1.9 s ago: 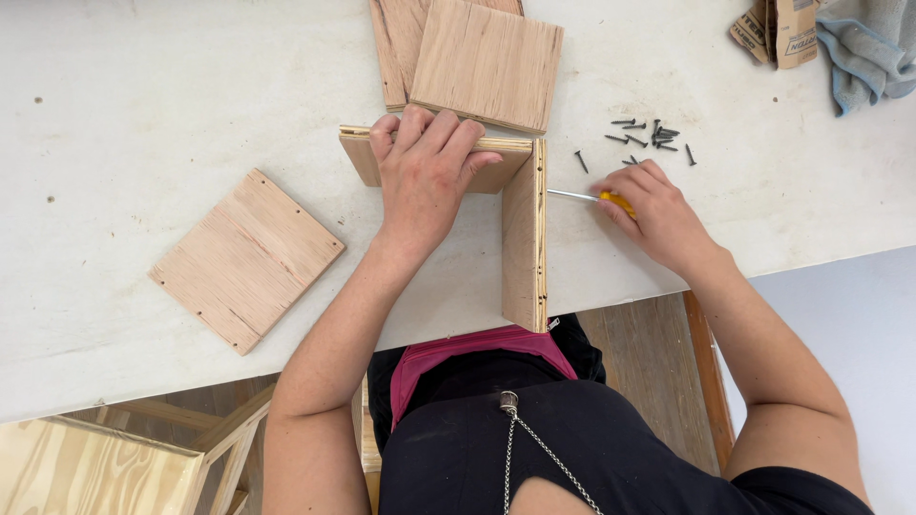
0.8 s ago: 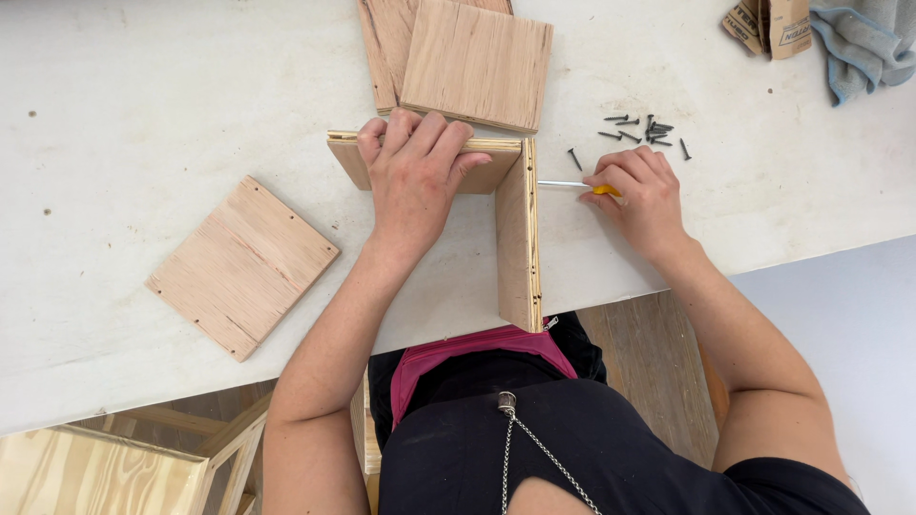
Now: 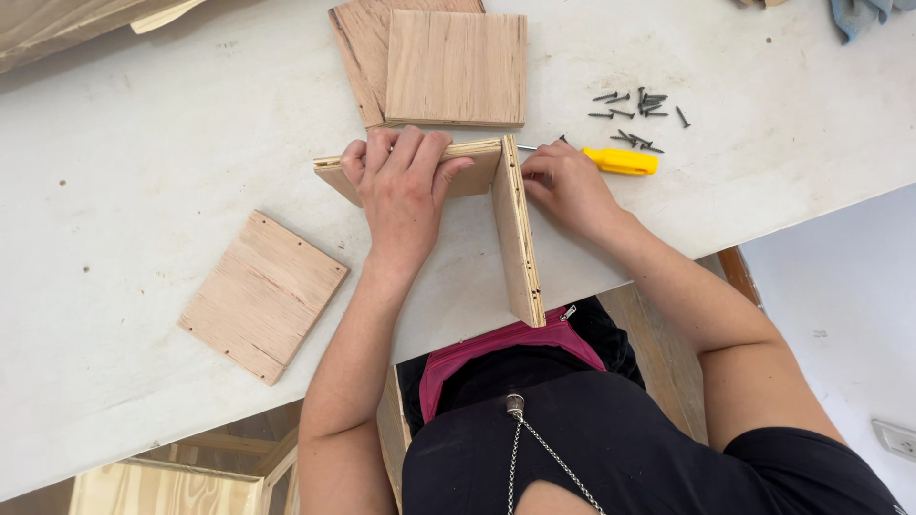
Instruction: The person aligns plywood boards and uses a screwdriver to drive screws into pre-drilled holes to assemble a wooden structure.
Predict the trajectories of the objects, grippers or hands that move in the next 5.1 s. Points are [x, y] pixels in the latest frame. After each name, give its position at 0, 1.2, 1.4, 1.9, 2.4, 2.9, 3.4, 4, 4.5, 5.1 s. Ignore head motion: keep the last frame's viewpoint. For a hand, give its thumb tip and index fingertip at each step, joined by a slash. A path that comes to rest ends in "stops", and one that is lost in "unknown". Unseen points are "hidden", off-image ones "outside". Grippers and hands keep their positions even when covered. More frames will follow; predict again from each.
yellow-handled screwdriver: [598, 157] [598, 157] [598, 157] [598, 157] [598, 157] [598, 157] [598, 157] [598, 157] [598, 157] [616, 163]
L-shaped plywood assembly: [498, 195] [496, 192] [497, 192] [497, 191] [498, 191] [511, 187] [507, 190] [501, 189] [505, 191] [523, 184]
left hand: [470, 161]/[446, 149] [471, 160]/[445, 148] [472, 158]/[447, 149] [473, 158]/[446, 146] [468, 160]/[445, 140] [475, 157]/[448, 145] [473, 161]/[447, 148] [469, 160]/[443, 150] [494, 177]/[471, 126] [561, 270]/[545, 153]
right hand: [522, 186]/[517, 178] [519, 177]/[511, 169] [519, 177]/[510, 170] [519, 172]/[514, 171] [522, 189]/[514, 173] [513, 173]/[507, 169] [516, 175]/[516, 173] [541, 182]/[519, 162] [532, 197]/[522, 142] [618, 173]/[616, 152]

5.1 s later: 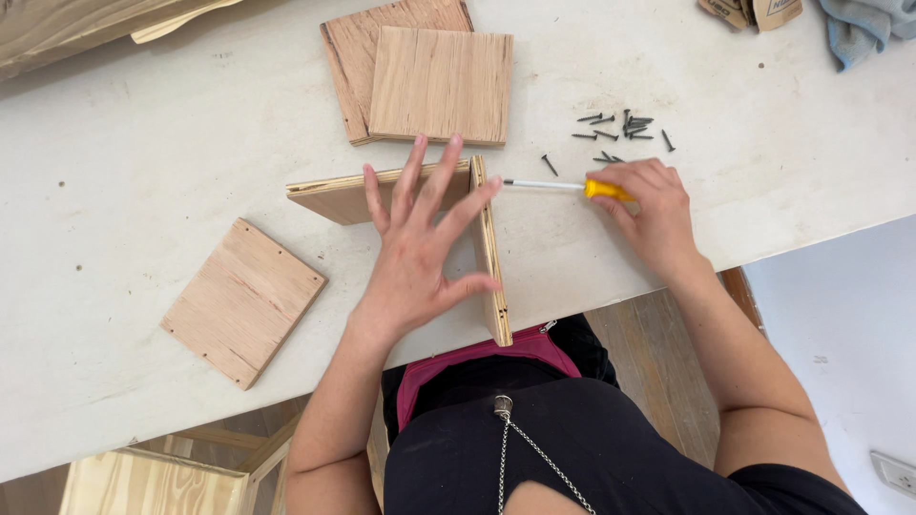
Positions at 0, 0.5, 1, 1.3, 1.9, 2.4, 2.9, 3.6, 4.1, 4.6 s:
yellow-handled screwdriver: [590, 187] [575, 197] [574, 196] [572, 193] stops
L-shaped plywood assembly: [475, 212] [478, 205] [476, 200] [474, 200] [466, 201] [457, 202] [461, 200] [445, 203] [465, 212] [465, 212]
left hand: [508, 299]/[501, 182] [541, 347]/[511, 328] [519, 319]/[508, 326] [516, 315]/[507, 327] [513, 313]/[506, 328] [512, 312]/[508, 325] [514, 309]/[507, 327] [399, 230]/[270, 197] [359, 198]/[347, 190] [355, 198]/[345, 193]
right hand: [593, 197]/[590, 177] [578, 203]/[575, 185] [578, 204]/[572, 184] [577, 205]/[573, 183] [576, 203]/[582, 170] [584, 197]/[584, 165] [603, 188]/[598, 166] [598, 203]/[601, 177] [599, 191]/[594, 164] [600, 204]/[605, 168]

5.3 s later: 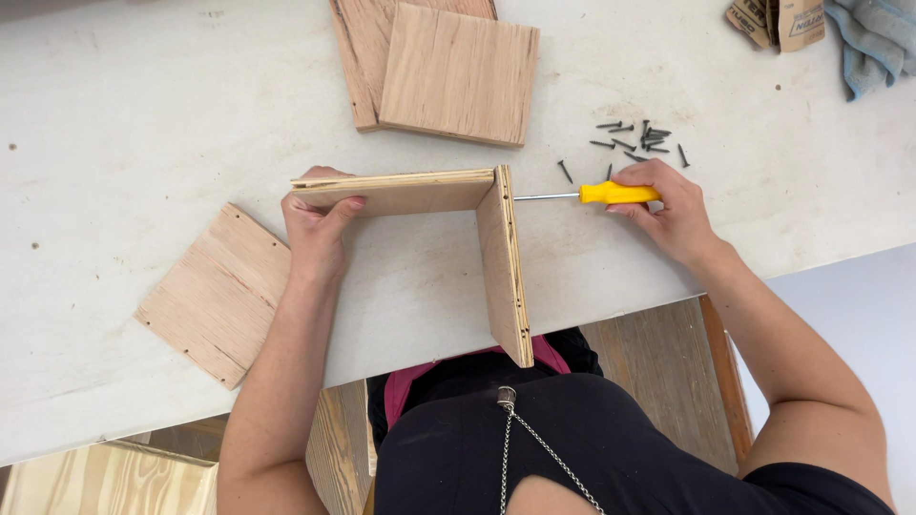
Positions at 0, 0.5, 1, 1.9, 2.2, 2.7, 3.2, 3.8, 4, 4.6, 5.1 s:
right hand: [613, 205]/[617, 178] [615, 224]/[626, 175] [607, 178]/[603, 192] [602, 227]/[606, 172] [600, 216]/[609, 193] [599, 232]/[607, 188] [593, 213]/[606, 191] [604, 214]/[604, 193] [595, 210]/[594, 199] [591, 217]/[593, 191] [588, 210]/[588, 195]

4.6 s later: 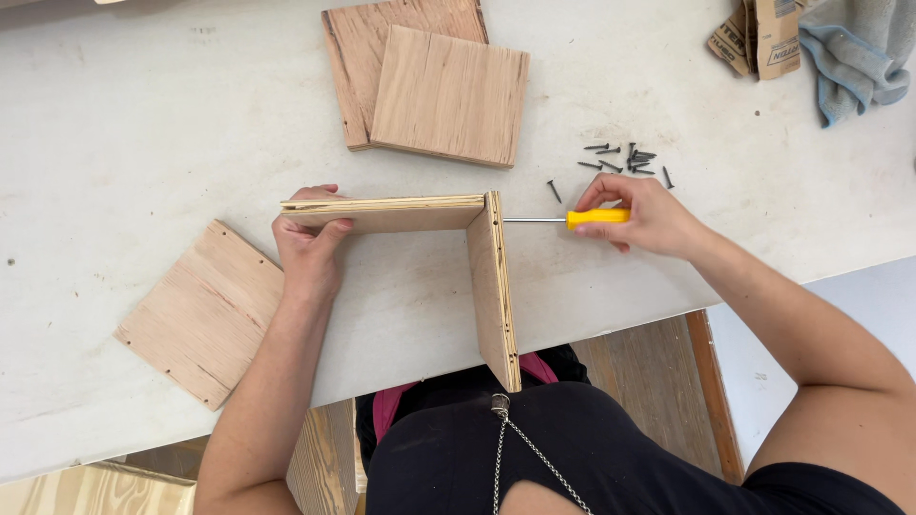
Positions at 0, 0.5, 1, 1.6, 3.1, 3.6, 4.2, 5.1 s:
right hand: [578, 237]/[580, 211] [575, 229]/[575, 214] [576, 235]/[577, 212] [576, 229]/[575, 208] [572, 217]/[574, 213] [572, 238]/[573, 223] [569, 228]/[574, 229] [567, 230]/[572, 229]

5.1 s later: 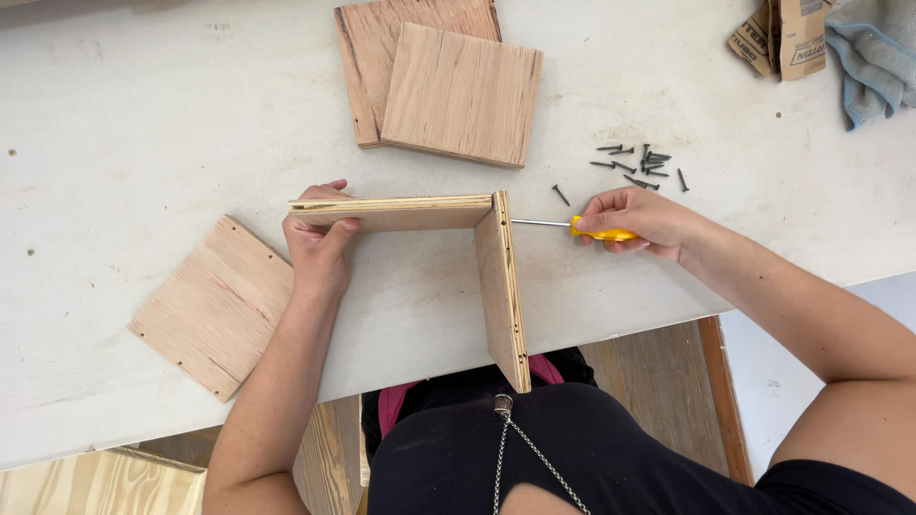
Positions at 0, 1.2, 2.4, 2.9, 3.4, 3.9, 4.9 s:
yellow-handled screwdriver: [577, 226] [582, 228] [581, 219] [608, 218] [594, 240] stops
L-shaped plywood assembly: [482, 237] [485, 239] [483, 240] [481, 243] [466, 278] [469, 268] [454, 244]
left hand: [359, 217]/[351, 208] [357, 220]/[348, 211] [358, 216]/[349, 207] [356, 222]/[339, 212] [292, 265]/[298, 247] [323, 271]/[305, 268] [362, 222]/[341, 210]
right hand: [577, 231]/[583, 230] [594, 237]/[593, 222] [586, 233]/[587, 212] [615, 238]/[619, 210] [560, 273]/[549, 238] [639, 397]/[516, 270] [500, 332]/[516, 273]

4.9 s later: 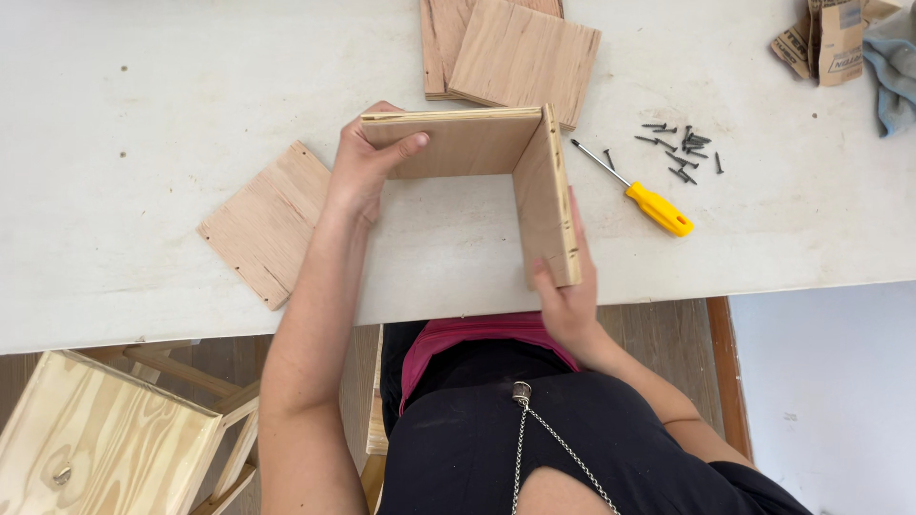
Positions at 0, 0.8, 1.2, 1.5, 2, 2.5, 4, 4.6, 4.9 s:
yellow-handled screwdriver: [638, 195] [638, 195] [638, 195] [639, 188] [649, 155] [642, 142] [640, 126] [645, 103] [642, 120]
L-shaped plywood assembly: [520, 164] [530, 158] [538, 151] [551, 147] [537, 159] stops
left hand: [435, 142]/[418, 130] [420, 122]/[412, 111] [421, 117]/[417, 98] [496, 125]/[495, 70] [511, 131]/[509, 114] [506, 132]/[499, 130] stops
right hand: [549, 256]/[574, 194] [608, 172]/[561, 121] [594, 195]/[562, 119] [626, 201]/[644, 169] [644, 165]/[649, 139] [636, 145]/[642, 120] [639, 123]/[636, 144] [645, 124]/[650, 104] [641, 126]/[645, 128]

